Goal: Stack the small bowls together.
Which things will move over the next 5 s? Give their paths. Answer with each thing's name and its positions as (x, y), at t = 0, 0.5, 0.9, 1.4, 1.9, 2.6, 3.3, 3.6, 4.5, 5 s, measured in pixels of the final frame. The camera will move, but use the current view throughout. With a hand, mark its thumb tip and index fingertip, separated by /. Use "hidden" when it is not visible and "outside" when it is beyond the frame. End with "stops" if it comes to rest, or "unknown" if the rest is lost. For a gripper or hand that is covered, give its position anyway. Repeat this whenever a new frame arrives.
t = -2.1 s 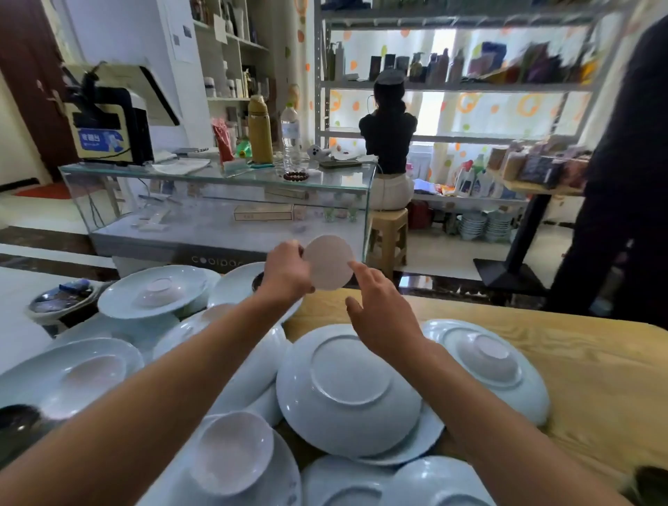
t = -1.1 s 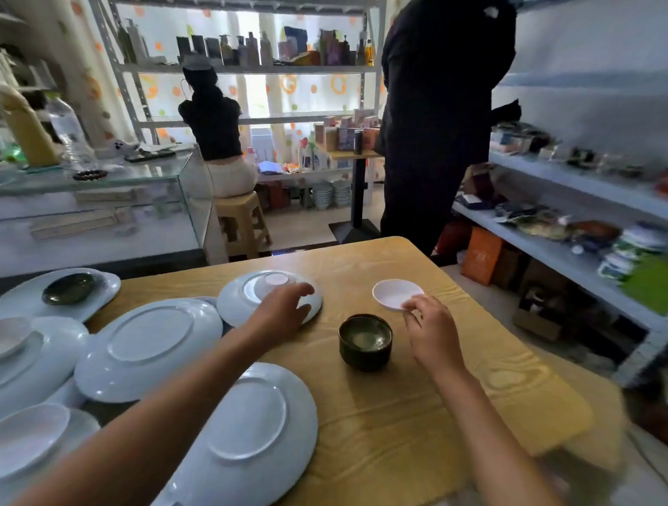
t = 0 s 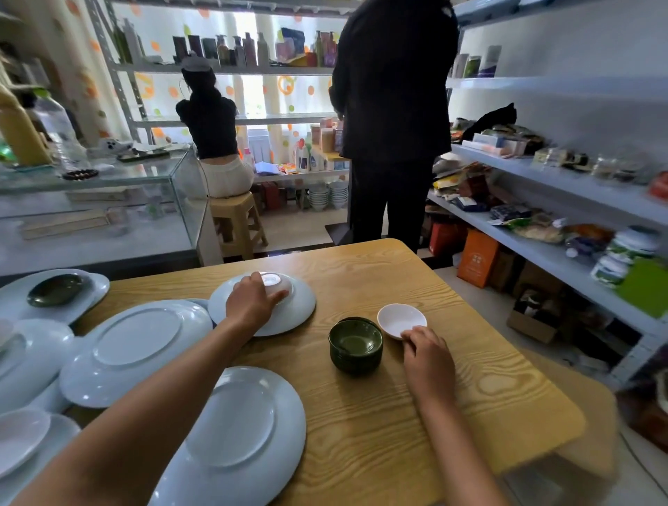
small white bowl: (271, 284) (317, 281) (370, 333) (387, 325) (396, 315) (388, 325) stops
small white bowl: (16, 440) (16, 440) (16, 440) (16, 440) (16, 440) (16, 440) (19, 434) (23, 434) (164, 361) (342, 318)
left hand: (287, 288)/(260, 278) (294, 271)/(318, 286) (343, 323)/(376, 333) (354, 351)/(368, 340) (319, 377)/(307, 337) (180, 419)/(159, 368) outside outside (130, 427)/(136, 408) (309, 379)/(319, 341)
right hand: (408, 343)/(404, 334) (431, 339)/(430, 324) (368, 369)/(374, 337) (400, 346)/(398, 333) (402, 333)/(398, 323) (303, 368)/(299, 339) (27, 498)/(16, 469) (39, 486)/(22, 462) (155, 404)/(161, 363) (351, 354)/(351, 343)

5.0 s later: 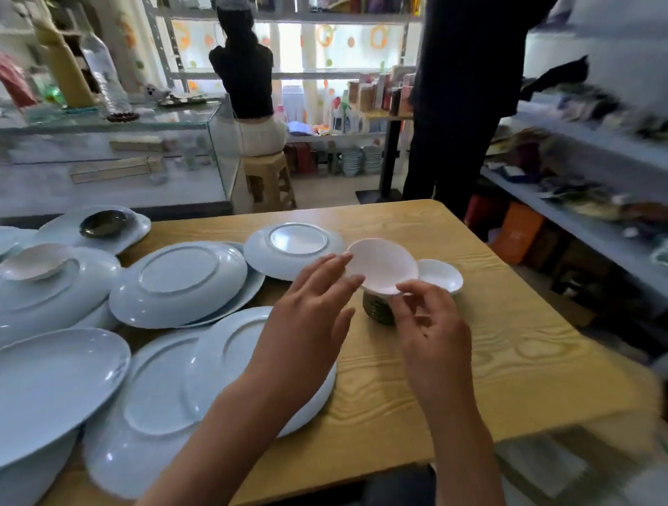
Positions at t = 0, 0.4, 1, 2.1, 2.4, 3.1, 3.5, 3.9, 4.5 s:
small white bowl: (381, 266) (447, 266) (443, 273) hidden hidden (434, 271) (434, 271) hidden hidden
small white bowl: (33, 262) (33, 262) (33, 262) (45, 259) (67, 261) (87, 234) (221, 210) (392, 223) (438, 271)
left hand: (348, 316)/(361, 279) (383, 312)/(390, 264) (305, 306)/(309, 258) outside (21, 279)/(30, 264) (40, 257)/(54, 248) (196, 243)/(210, 226) (363, 241)/(373, 199) (372, 271)/(385, 234)
right hand: (394, 295)/(394, 284) (455, 283)/(455, 279) (448, 290)/(445, 269) (2, 264)/outside (26, 267)/(20, 260) (54, 246)/(62, 223) (213, 226)/(217, 217) (400, 235)/(402, 227) (448, 287)/(450, 269)

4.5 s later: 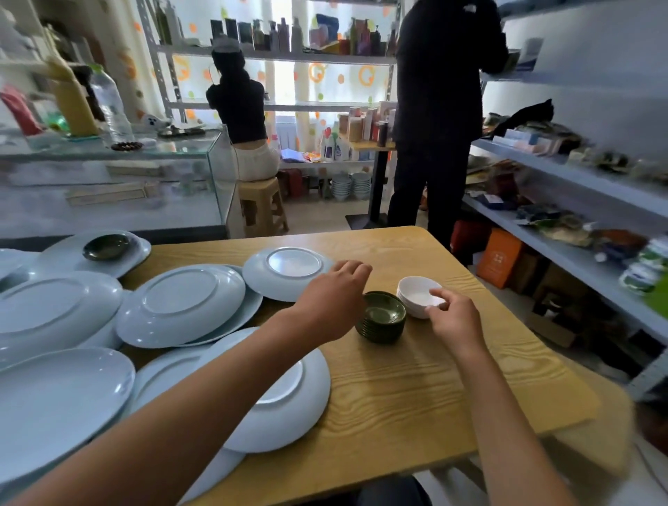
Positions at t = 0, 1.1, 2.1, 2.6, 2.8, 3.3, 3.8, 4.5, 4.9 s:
small white bowl: hidden outside outside (127, 268) (216, 262) (410, 272) (425, 289) stops
left hand: (361, 292)/(372, 259) outside outside (94, 310)/(103, 290) (199, 316)/(207, 285) (355, 288)/(370, 255) (349, 275)/(357, 259) (164, 273)/(174, 241) (30, 272)/(40, 247)
right hand: (429, 307)/(431, 290) outside outside (135, 282)/(140, 259) (220, 278)/(223, 260) (422, 289)/(422, 282) (434, 303)/(434, 295) (221, 272)/(224, 250) (86, 250)/(91, 249)

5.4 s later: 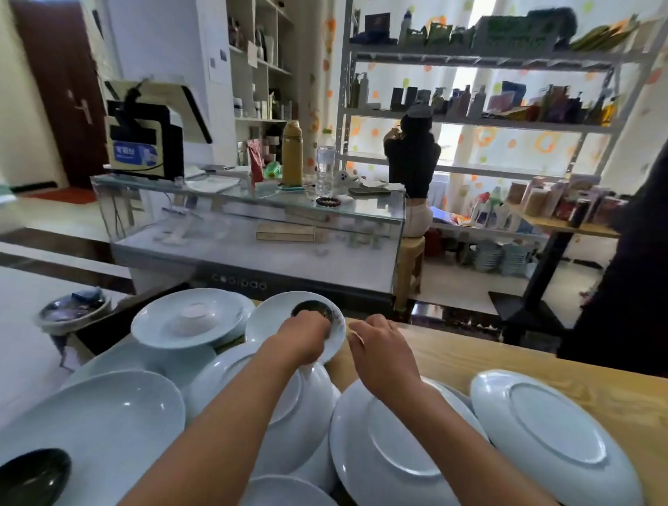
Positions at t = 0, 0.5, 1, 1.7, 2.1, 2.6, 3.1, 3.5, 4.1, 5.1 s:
small dark green bowl: (312, 313) (323, 321) (451, 371) outside outside outside stops
small white bowl: (194, 318) (194, 318) (194, 318) (194, 318) (194, 318) (194, 318) (194, 314) (194, 310) (218, 304) outside
left hand: (328, 342)/(326, 332) (333, 338)/(333, 330) (458, 406)/(474, 395) outside outside (439, 481)/(450, 471) (213, 324)/(217, 311) (218, 314)/(201, 297) (235, 305)/(226, 274) outside
right hand: (351, 328)/(346, 324) (370, 333)/(364, 335) (482, 396)/(473, 362) outside outside outside/(518, 453) (290, 362)/(281, 332) (265, 337)/(258, 314) (269, 336)/(265, 307) outside

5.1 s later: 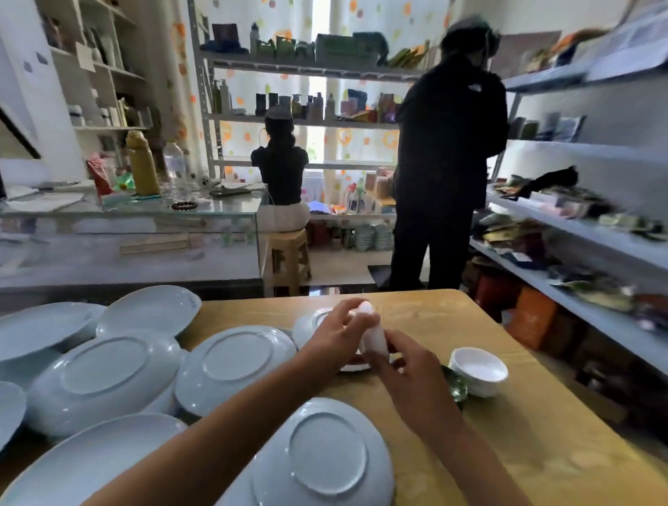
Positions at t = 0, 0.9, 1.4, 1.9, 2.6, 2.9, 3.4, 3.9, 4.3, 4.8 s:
small white bowl: (371, 331) (501, 369) (485, 369) stops
small white bowl: hidden hidden hidden hidden hidden hidden hidden hidden outside (55, 341)
left hand: (375, 312)/(370, 302) (454, 380)/(457, 340) (340, 353)/(341, 316) (108, 330)/(97, 303) outside (3, 380)/outside outside outside outside (135, 324)/(113, 299)
right hand: (366, 341)/(361, 338) (501, 388)/(484, 368) (385, 357)/(370, 335) (155, 367)/(137, 352) (48, 361)/(34, 347) (53, 358)/(42, 345) (63, 361)/(52, 348) (65, 367)/(56, 354) (40, 374)/(34, 356) (134, 357)/(147, 337)

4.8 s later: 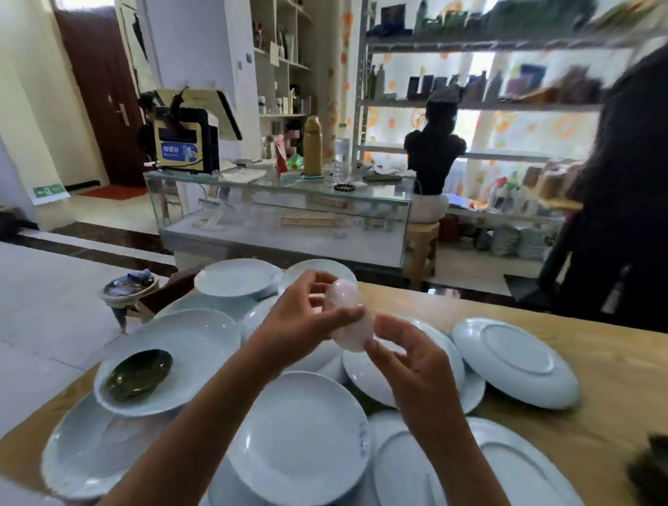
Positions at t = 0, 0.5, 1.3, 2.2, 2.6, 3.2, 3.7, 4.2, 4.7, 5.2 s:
small white bowl: (348, 314) outside outside outside stops
small white bowl: (130, 428) (130, 428) (130, 428) (130, 428) (132, 430) (135, 434) (137, 437) (262, 395) (485, 398) outside
left hand: (366, 304)/(340, 274) outside/(610, 399) outside/(665, 438) (361, 410)/(348, 359) (135, 408)/(136, 389) (172, 428)/(98, 401) (159, 439)/(107, 417) (273, 395)/(252, 352) (510, 425)/(453, 357) (659, 495)/(643, 411)
right hand: (364, 336)/(369, 318) outside outside (392, 430)/(389, 402) (234, 446)/(228, 418) (220, 439)/(224, 408) (229, 437)/(234, 406) (258, 465)/(267, 403) (514, 432)/(504, 412) outside

